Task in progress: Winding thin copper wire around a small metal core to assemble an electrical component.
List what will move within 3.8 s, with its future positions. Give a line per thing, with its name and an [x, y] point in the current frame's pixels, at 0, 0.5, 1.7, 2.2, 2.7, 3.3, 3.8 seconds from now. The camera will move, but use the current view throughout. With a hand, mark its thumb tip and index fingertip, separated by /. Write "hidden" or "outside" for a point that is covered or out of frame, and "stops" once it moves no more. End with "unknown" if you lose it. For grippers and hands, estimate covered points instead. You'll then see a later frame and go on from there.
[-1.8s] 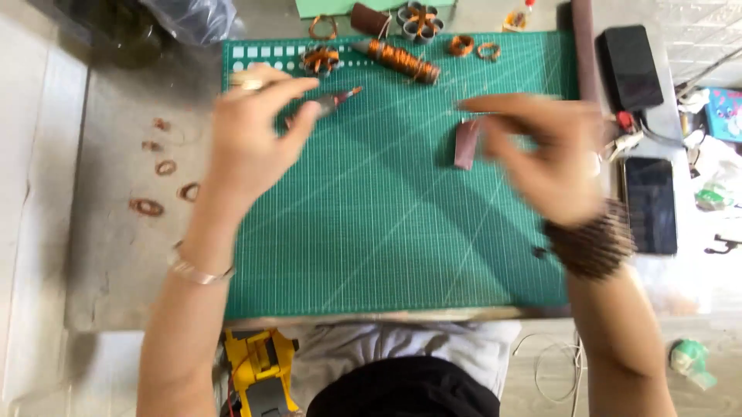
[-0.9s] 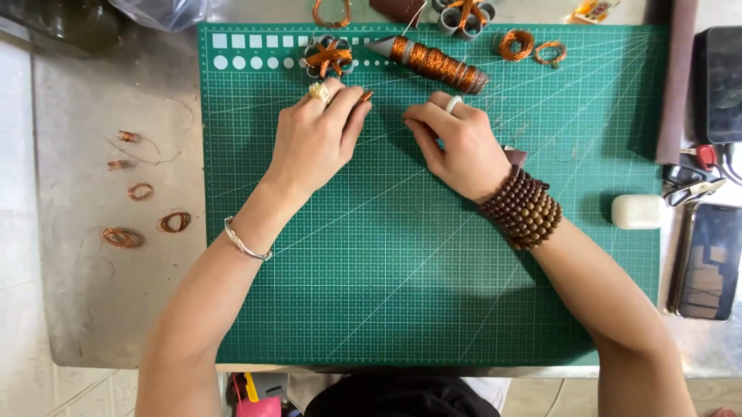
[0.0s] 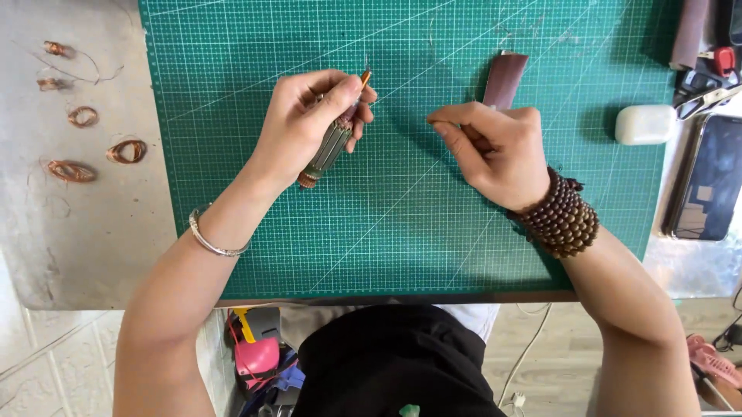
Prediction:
small metal rotor core with copper tip: [337, 131] [336, 141] [336, 146] [341, 143] [366, 155] [367, 168] [371, 168]
thin copper wire strand: [427, 120] [417, 119] [412, 124] [412, 122] [395, 127] [400, 121] [403, 121]
left hand: [362, 87]/[375, 107] [353, 108]/[364, 129] [357, 115]/[363, 137] [360, 107]/[364, 135] [382, 129]/[388, 151] [383, 137]/[388, 167] [385, 138]/[390, 168]
right hand: [439, 124]/[433, 120] [437, 126]/[429, 120] [431, 128]/[425, 122] [432, 127]/[426, 123] [402, 128]/[399, 126] [397, 145]/[399, 131] [400, 143]/[401, 130]

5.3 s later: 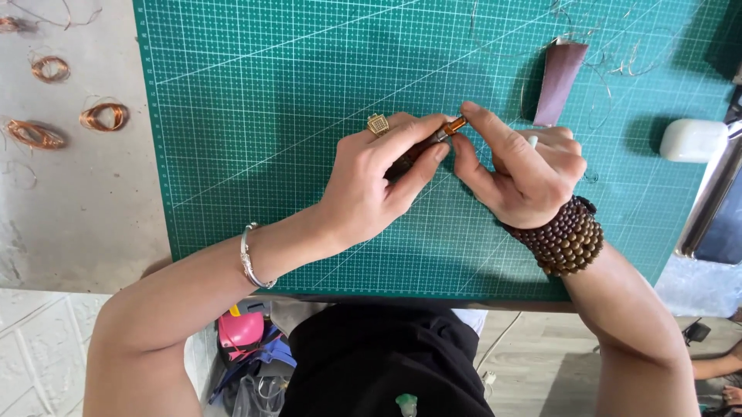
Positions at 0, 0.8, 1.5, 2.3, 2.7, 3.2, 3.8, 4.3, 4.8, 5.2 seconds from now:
small metal rotor core with copper tip: [420, 148] [421, 171] [422, 167] [422, 164] [424, 166] [422, 165] [424, 162] [422, 161] [422, 153] [416, 158]
thin copper wire strand: hidden hidden hidden [443, 141] [445, 140] [444, 141] [446, 141] [444, 142] [440, 132] [442, 126]
left hand: [443, 149]/[449, 119] [437, 146]/[437, 160] [440, 141]/[429, 157] [443, 141]/[440, 139] [440, 142]/[436, 143] [438, 142]/[430, 149] [437, 142]/[429, 149] [437, 142]/[423, 152] [433, 129]/[427, 137] [427, 124]/[437, 142]
right hand: [457, 131]/[471, 107] [452, 148]/[450, 128] [451, 139]/[444, 127] [452, 145]/[453, 143] [452, 141]/[456, 139] [451, 141]/[453, 142] [453, 141]/[455, 142] [451, 145]/[454, 144] [448, 136]/[452, 134] [447, 130]/[452, 124]

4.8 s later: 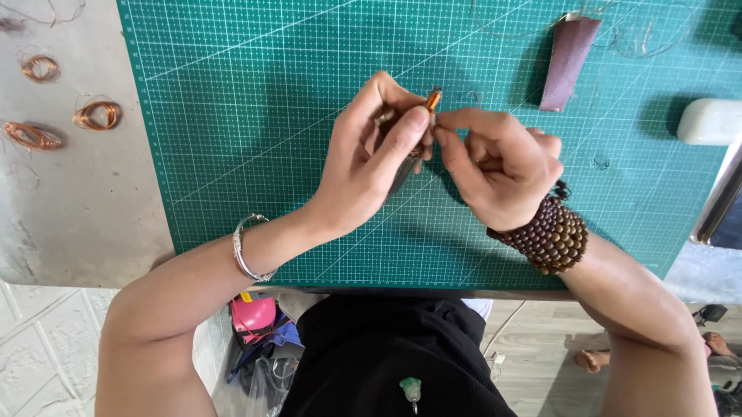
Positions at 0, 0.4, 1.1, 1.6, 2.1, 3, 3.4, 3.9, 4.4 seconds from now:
small metal rotor core with copper tip: [414, 148] [409, 152] [409, 154] [417, 113] [429, 123] [400, 139] [385, 143] [393, 161] [426, 173]
thin copper wire strand: [436, 123] [437, 116] [437, 118] [449, 114] hidden hidden hidden [424, 139] [434, 145]
left hand: [425, 122]/[419, 130] [419, 116]/[431, 135] [425, 119]/[418, 140] [430, 118]/[430, 102] [431, 130]/[424, 105] [425, 141]/[430, 125] [426, 143]/[408, 174] [431, 165]/[397, 186] [431, 175]/[423, 158]
right hand: [445, 127]/[448, 125] [443, 120]/[448, 114] [443, 122]/[446, 117] [456, 117]/[456, 111] [463, 110]/[448, 118] [434, 132]/[430, 125] [443, 137]/[436, 129] [435, 133]/[431, 129] [437, 143]/[438, 140]

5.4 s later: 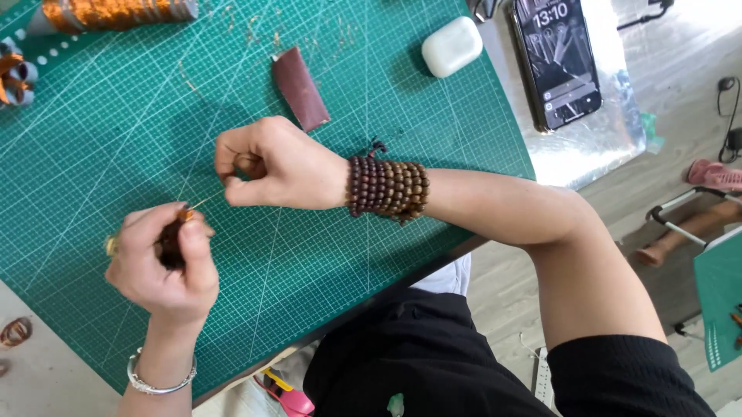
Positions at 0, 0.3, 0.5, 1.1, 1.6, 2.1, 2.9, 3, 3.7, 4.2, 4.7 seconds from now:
small metal rotor core with copper tip: [175, 235] [160, 253] [141, 260] [185, 233] [186, 241] [178, 241] [200, 236] [200, 236] [189, 244] stops
thin copper wire strand: [209, 198] [201, 200] [192, 197] [198, 194] [204, 194] [204, 203] [212, 208] [210, 208] [215, 207] [201, 214] [202, 215]
left hand: [189, 223]/[179, 205] [169, 235]/[160, 222] [151, 241]/[140, 229] [190, 215]/[191, 209] [174, 213]/[189, 205] [169, 219]/[188, 212] [187, 213]/[219, 203] [185, 214]/[221, 208] [170, 219]/[217, 238] [170, 213]/[222, 240] [168, 220]/[218, 234]
right hand: [229, 191]/[239, 188] [226, 180]/[239, 174] [230, 173]/[240, 168] [201, 202]/[196, 186] [207, 204]/[200, 208] [203, 198]/[191, 176] [209, 202]/[206, 189] [209, 205]/[204, 190] [215, 200]/[219, 197] [200, 200]/[198, 208] [205, 202]/[194, 208]

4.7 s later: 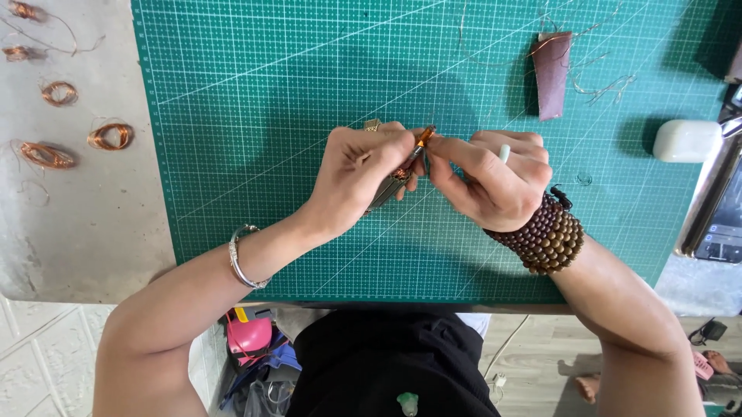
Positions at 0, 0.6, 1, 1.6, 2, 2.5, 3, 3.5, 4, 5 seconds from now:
small metal rotor core with copper tip: [400, 173] [390, 179] [422, 228] [471, 303] [464, 267] [437, 263] [421, 275] [424, 288] stops
thin copper wire strand: [425, 152] [453, 159] hidden hidden hidden hidden [426, 196] [420, 208] [426, 197] [421, 201]
left hand: [413, 140]/[429, 178] [423, 173]/[442, 153] [431, 229]/[449, 201] [474, 308]/[485, 282] [463, 258]/[463, 248] [430, 266]/[432, 252] [418, 276]/[415, 269] [421, 280]/[415, 277] [422, 278]/[416, 270] [421, 276]/[414, 281]
right hand: [437, 142]/[427, 142] [448, 161]/[450, 150] [520, 223]/[519, 193] [483, 308]/[496, 298] [467, 270]/[478, 264] [450, 266]/[462, 258] [428, 287]/[433, 277] [429, 296]/[435, 292] [431, 289]/[434, 287] [433, 291]/[436, 290]

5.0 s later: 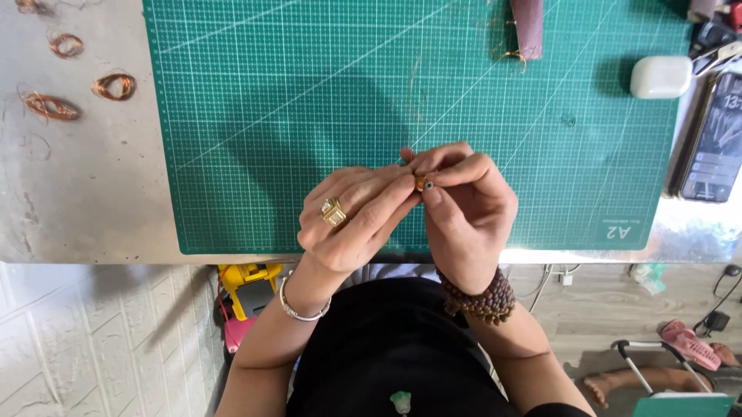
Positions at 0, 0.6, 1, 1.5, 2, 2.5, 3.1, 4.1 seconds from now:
small metal rotor core with copper tip: [422, 184] [428, 190] [421, 192] [401, 188] [405, 190] [394, 189] [385, 194] [362, 193]
thin copper wire strand: [415, 98] [413, 106] [400, 110] [390, 95] [397, 101] [412, 148] [404, 188] [414, 166]
left hand: [418, 185]/[411, 180] [418, 199]/[415, 186] [412, 202]/[407, 186] [401, 190]/[393, 180] [404, 188]/[401, 186] [386, 189]/[402, 169] [386, 201]/[406, 179] [371, 198]/[377, 167]
right hand: [430, 188]/[433, 188] [418, 193]/[436, 189] [409, 195]/[432, 194] [412, 195]/[408, 190] [412, 186]/[411, 191] [409, 194]/[405, 188] [408, 180]/[410, 177] [526, 102]/[545, 108]

